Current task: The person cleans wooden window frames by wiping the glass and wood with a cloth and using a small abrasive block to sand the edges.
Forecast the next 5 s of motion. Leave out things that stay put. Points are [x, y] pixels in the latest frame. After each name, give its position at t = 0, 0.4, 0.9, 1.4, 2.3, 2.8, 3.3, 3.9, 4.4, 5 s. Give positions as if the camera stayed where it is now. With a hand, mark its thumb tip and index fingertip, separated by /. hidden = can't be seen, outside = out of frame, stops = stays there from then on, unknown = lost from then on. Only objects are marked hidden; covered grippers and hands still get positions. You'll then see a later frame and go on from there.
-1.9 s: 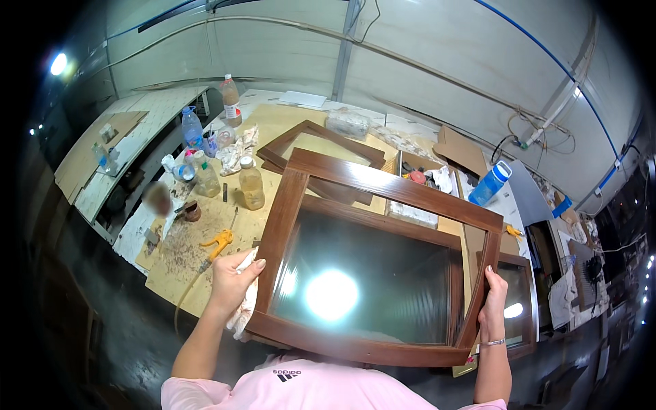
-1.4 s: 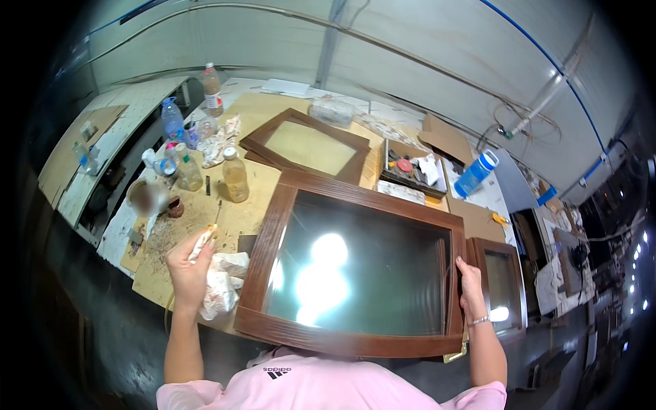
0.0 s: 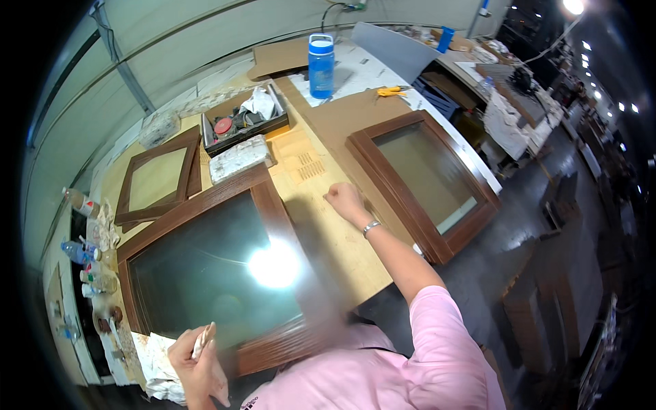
left hand: [216, 345]/[210, 330] [228, 337]/[219, 325] [223, 332]/[213, 326] [222, 332]/[213, 325] [226, 331]/[216, 321] [227, 330]/[215, 320] [227, 330]/[216, 319] [226, 329]/[214, 319] [226, 331]/[215, 321] [232, 321]/[219, 310]
right hand: [325, 197]/[332, 200] [310, 171]/[306, 169] [303, 175]/[300, 175] [301, 177]/[299, 171] [302, 169]/[301, 170] [301, 169]/[301, 170] [306, 173]/[308, 173] [314, 181]/[313, 177] [307, 171]/[307, 170] [312, 167]/[312, 167]

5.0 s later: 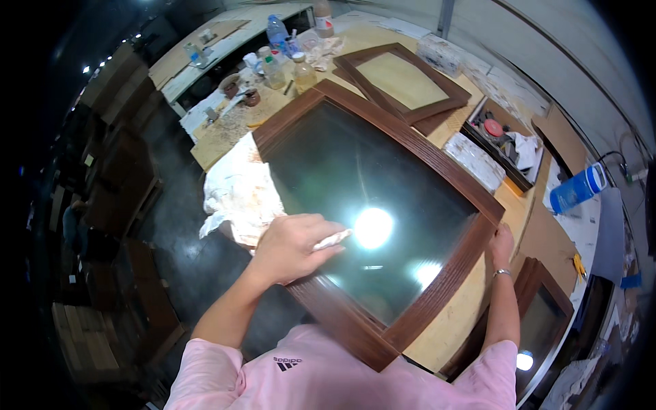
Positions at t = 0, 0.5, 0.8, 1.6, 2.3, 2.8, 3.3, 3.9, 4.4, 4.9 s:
stained white cloth: [244, 195] [236, 199] [237, 197] [236, 198] [235, 198] [236, 198] [235, 199] [237, 199] [242, 197] [260, 213]
small clear sticker: hidden hidden hidden hidden hidden hidden hidden [495, 253] [505, 257] [365, 222]
right hand: [493, 231]/[493, 232] [486, 233]/[489, 229] [486, 232]/[489, 228] [485, 232]/[493, 223] [486, 236]/[494, 232] [490, 232]/[494, 234] [491, 234]/[495, 235] [496, 259]/[497, 252] [509, 265]/[516, 258] [390, 283]/[407, 252]

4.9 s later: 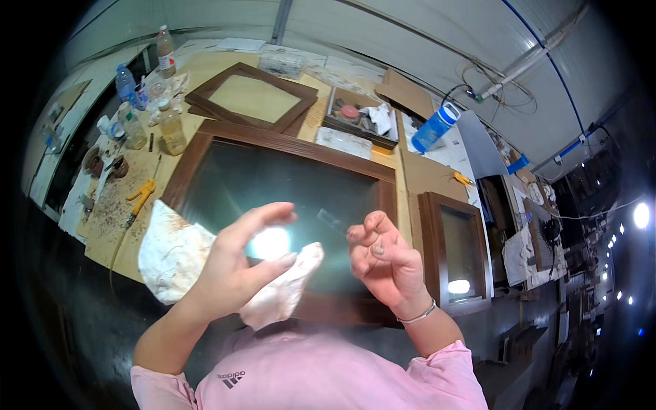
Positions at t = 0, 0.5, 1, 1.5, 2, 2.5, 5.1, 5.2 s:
small clear sticker: [332, 220] [232, 243] [190, 174] [208, 161] [208, 160] [206, 156] hidden hidden
left hand: [290, 263]/[287, 208] [216, 229]/[216, 206] [189, 169]/[191, 158] [209, 144]/[214, 138] [204, 143]/[212, 139] [204, 143]/[207, 140] [212, 148]/[224, 127] [211, 148]/[224, 124]
right hand: [378, 247]/[372, 223] [275, 271]/[277, 240] [256, 277]/[250, 260] [255, 285]/[248, 273] [255, 289]/[249, 275] stops

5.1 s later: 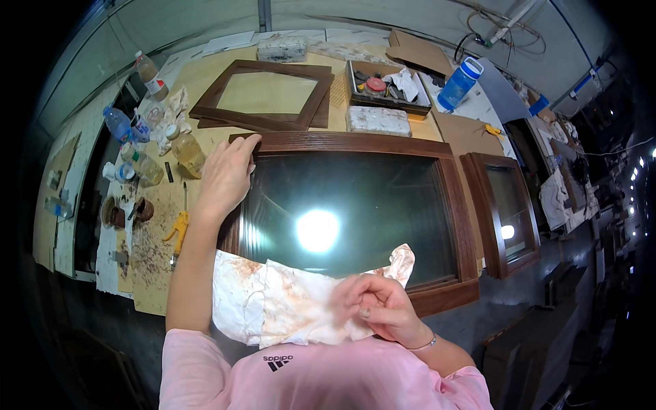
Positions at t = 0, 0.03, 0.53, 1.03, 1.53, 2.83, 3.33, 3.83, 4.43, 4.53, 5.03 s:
brown wooden frame with glass pane: [346, 216] [346, 216] [346, 216] [346, 216] [346, 216] [346, 216] [346, 216] [346, 216] [373, 223] [377, 219] [377, 183]
stained white cloth: [292, 301] [292, 301] [292, 301] [292, 301] [293, 278] [297, 275] [352, 239] [350, 266] [278, 337] [286, 338] [236, 290]
left hand: [249, 165]/[257, 138] [249, 165]/[256, 135] [251, 163]/[255, 156] [242, 212]/[246, 197] [366, 293]/[354, 267] [331, 287]/[324, 281] [395, 239]/[397, 222] [371, 302]/[388, 299] [288, 348]/[284, 345] [295, 351]/[291, 349] [224, 257]/[220, 239]
right hand: [360, 311]/[349, 303] [360, 311]/[349, 303] [357, 313]/[347, 304] [341, 317]/[331, 307] [314, 192]/[288, 166] [391, 145]/[394, 116] [440, 182]/[450, 172] [433, 185]/[446, 179] [462, 180]/[476, 178] [470, 174]/[483, 171] [497, 150]/[503, 140]

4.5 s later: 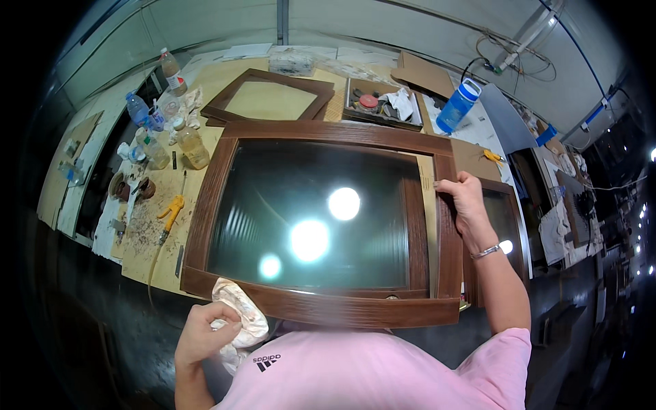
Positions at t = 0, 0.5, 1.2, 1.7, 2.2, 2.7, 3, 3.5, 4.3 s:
brown wooden frame with glass pane: [323, 213] [328, 181] [350, 147] [345, 144] [345, 166] [365, 144] [435, 199] [501, 243] [499, 241]
stained white cloth: [240, 320] [203, 265] [251, 297] [282, 319] [188, 229] [285, 300] [312, 310] [418, 273] [421, 269]
left hand: [235, 326]/[234, 324] [191, 226]/[193, 212] [228, 273]/[232, 253] [271, 299]/[279, 291] [213, 262]/[221, 245] [273, 282]/[288, 270] [323, 296]/[326, 288] [463, 241]/[459, 244] [461, 257]/[453, 254]
right hand: [437, 184]/[451, 183] [460, 157]/[470, 149] [508, 126]/[517, 119] [527, 96]/[538, 99] [550, 137]/[556, 136] [547, 131]/[552, 136] [546, 227]/[547, 221] [521, 289]/[520, 290] [522, 286]/[524, 293]

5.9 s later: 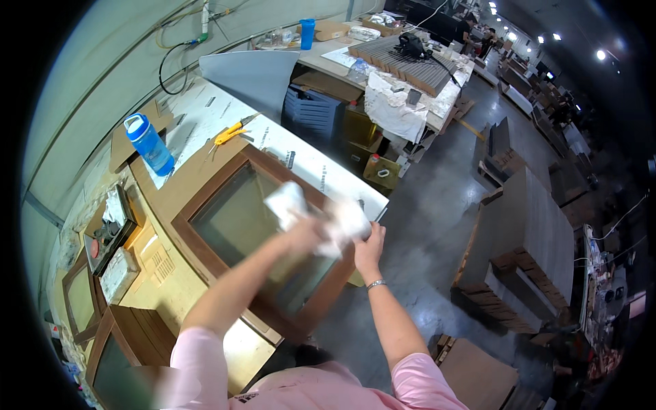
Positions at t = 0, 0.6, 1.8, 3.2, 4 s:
stained white cloth: [320, 220] [109, 394] hidden [149, 399] [125, 372]
right hand: [346, 232]/[358, 223] [301, 242]/[310, 227] [155, 372]/[146, 339] outside/[159, 408] [136, 374]/[129, 376]

